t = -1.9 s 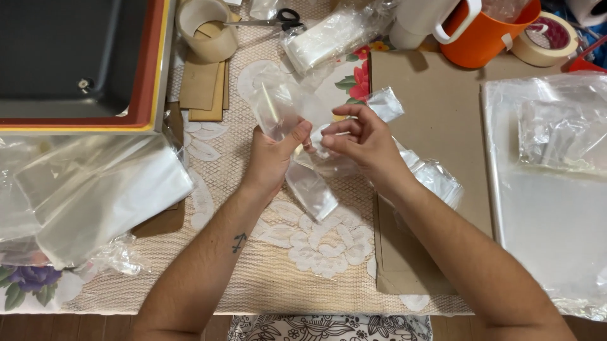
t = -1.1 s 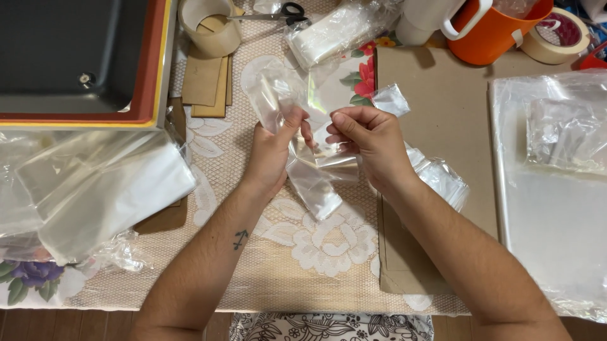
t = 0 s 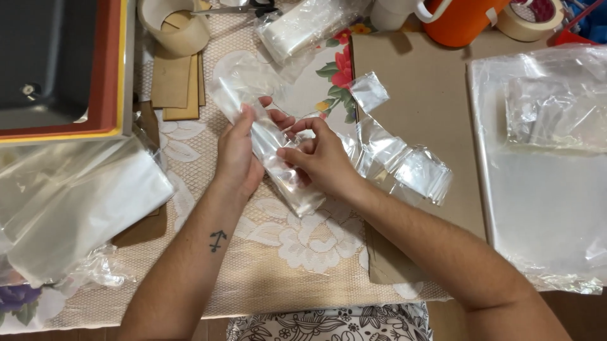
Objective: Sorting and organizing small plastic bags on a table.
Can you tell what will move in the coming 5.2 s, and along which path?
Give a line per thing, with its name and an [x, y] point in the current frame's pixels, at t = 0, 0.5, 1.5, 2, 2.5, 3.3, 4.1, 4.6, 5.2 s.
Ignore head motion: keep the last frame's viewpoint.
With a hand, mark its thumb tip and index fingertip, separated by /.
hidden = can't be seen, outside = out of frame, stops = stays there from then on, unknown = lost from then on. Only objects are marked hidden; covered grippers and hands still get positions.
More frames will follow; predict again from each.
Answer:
stack of long clear plastic bags: [268, 147] [258, 143] [264, 146] [268, 148] [269, 146] [271, 150] [250, 138] [251, 131] [255, 127]
long clear plastic bag: [379, 147] [385, 148] [396, 115] [295, 92] [277, 121] [276, 152] hidden hidden hidden
long clear plastic bag: hidden hidden [377, 162] [377, 162] [377, 162] [377, 162] [375, 161] [373, 160] [288, 163]
left hand: [244, 107]/[266, 101] [237, 100]/[258, 99] [245, 103]/[265, 103] [263, 103]/[275, 107] [255, 101]/[281, 104] [268, 105]/[277, 112] [235, 95]/[256, 96] [243, 92]/[264, 94] [250, 99]/[284, 94]
right hand: [280, 152]/[293, 134] [414, 152]/[412, 141] [402, 107]/[400, 80] [314, 92]/[312, 70] [284, 126]/[268, 82] [266, 143]/[276, 80] [348, 137]/[347, 109] [367, 157]/[371, 121] [286, 174]/[297, 179]

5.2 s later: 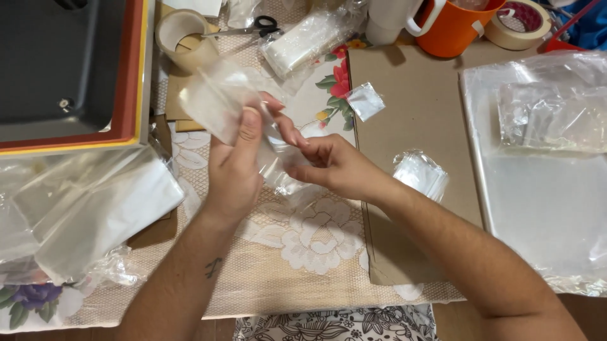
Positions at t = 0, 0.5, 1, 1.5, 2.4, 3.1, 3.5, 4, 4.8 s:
stack of long clear plastic bags: [254, 134] [274, 173] [246, 171] [246, 170] [257, 173] [304, 173] [298, 165] [268, 148] [259, 172]
long clear plastic bag: [401, 201] [401, 201] [401, 201] [403, 199] [420, 137] [305, 148] [299, 155] hidden hidden
left hand: [248, 108]/[279, 104] [259, 135]/[281, 136] [224, 133]/[238, 134] [226, 135]/[241, 135] [244, 132]/[257, 137] [270, 114]/[311, 108] [298, 118]/[325, 111] [236, 102]/[270, 102] [231, 125]/[261, 126]
right hand: [284, 177]/[294, 182] [282, 205]/[293, 208] [405, 195]/[406, 178] [397, 215]/[394, 209] [425, 138]/[422, 104] [299, 109]/[297, 110] [302, 99]/[298, 83] [303, 174]/[326, 128] [422, 187]/[426, 158]

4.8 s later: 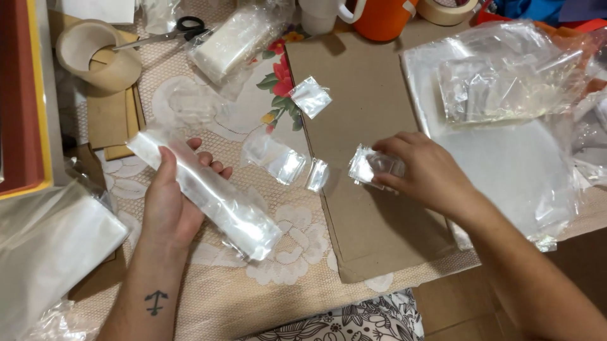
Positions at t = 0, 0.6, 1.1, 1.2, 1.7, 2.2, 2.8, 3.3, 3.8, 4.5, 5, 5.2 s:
small bunch of clear plastic bags: [372, 166] [361, 153] [340, 154] [336, 157] [330, 160] [317, 139] [246, 154] [250, 152] [242, 166] [251, 159] [259, 179] [260, 182]
left hand: [160, 148]/[197, 142] [164, 147]/[195, 145] [177, 150]/[199, 147] [179, 149]/[200, 148] [181, 149]/[203, 148] [188, 151]/[208, 150] [216, 156]/[224, 164] [214, 157]/[226, 169] [190, 160]/[220, 163] [228, 174]/[228, 159] [225, 174]/[225, 166] [230, 168]/[232, 164]
right hand: [375, 180]/[375, 149] [369, 174]/[374, 142] [346, 171]/[342, 125] [345, 174]/[340, 134] [330, 170]/[333, 132] [315, 141]/[320, 129] [238, 173]/[234, 138] [249, 160]/[253, 137] [252, 163]/[254, 180] [230, 186]/[236, 136] [252, 193]/[235, 170] [233, 180]/[233, 171]

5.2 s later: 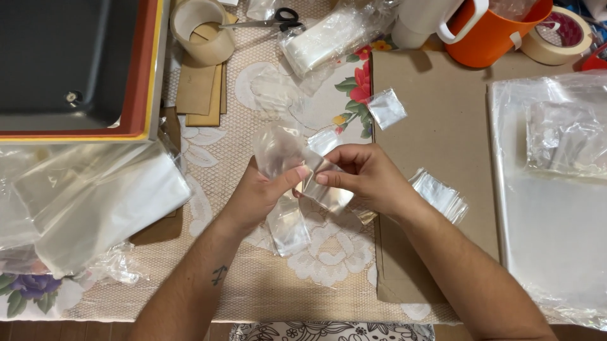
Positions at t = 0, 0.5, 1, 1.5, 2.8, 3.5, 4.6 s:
small bunch of clear plastic bags: [325, 185] [298, 175] hidden hidden hidden hidden hidden
left hand: [311, 166]/[313, 163] [295, 152]/[317, 149] [267, 140]/[296, 145] [301, 157]/[301, 137] [297, 161]/[294, 150] [280, 148]/[285, 147] [286, 152]/[289, 149]
right hand: [309, 178]/[309, 169] [293, 153]/[303, 136] [280, 147]/[290, 140] [283, 148]/[300, 131] [290, 148]/[296, 142] [311, 230]/[316, 226] [293, 187]/[305, 166]

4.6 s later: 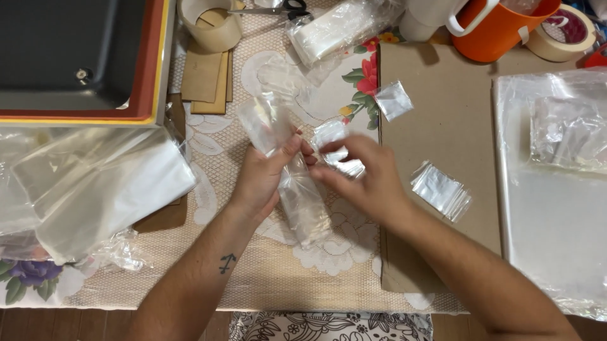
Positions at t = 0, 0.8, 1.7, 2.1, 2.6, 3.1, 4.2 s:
stack of long clear plastic bags: [286, 170] [276, 165] [287, 170] [285, 170] [294, 180] [287, 176] [284, 170]
left hand: [298, 139]/[301, 136] [264, 121]/[279, 123] [301, 137]/[298, 129] [280, 128]/[293, 124] [291, 132]/[317, 140] [273, 130]/[292, 130] [273, 127]/[288, 127]
right hand: [308, 172]/[319, 152] [317, 234]/[319, 216] [296, 146]/[309, 129] [305, 137]/[306, 132] [309, 127]/[306, 131] [313, 217]/[314, 216] [297, 161]/[304, 142]

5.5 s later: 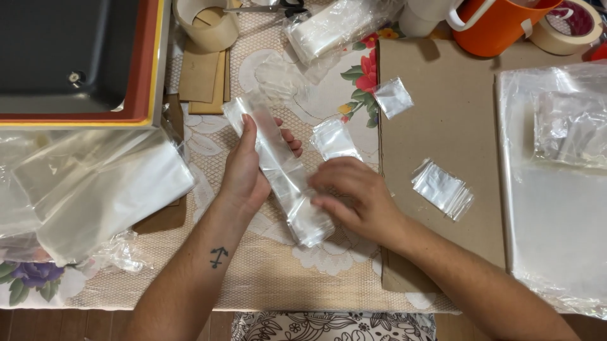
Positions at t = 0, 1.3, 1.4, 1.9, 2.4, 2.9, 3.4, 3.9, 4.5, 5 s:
stack of long clear plastic bags: [280, 170] [299, 160] [308, 162] [324, 175] [306, 154] [284, 135] [295, 117] [302, 129] [302, 154] [302, 153]
left hand: [245, 117]/[278, 123] [278, 108]/[303, 111] [291, 111]/[314, 116] [318, 135]/[341, 140] [291, 110]/[312, 112] [254, 88]/[271, 89] [268, 72]/[286, 67] [286, 94]/[289, 80] [257, 111]/[233, 88] [254, 113]/[243, 100]
right hand: [311, 198]/[307, 188] [326, 196]/[320, 189] [314, 187]/[318, 195] [315, 160]/[321, 181] [307, 174]/[305, 192] [339, 170]/[322, 176] [349, 153]/[336, 146] [346, 155]/[338, 148] [338, 175]/[335, 166] [339, 171]/[336, 163]

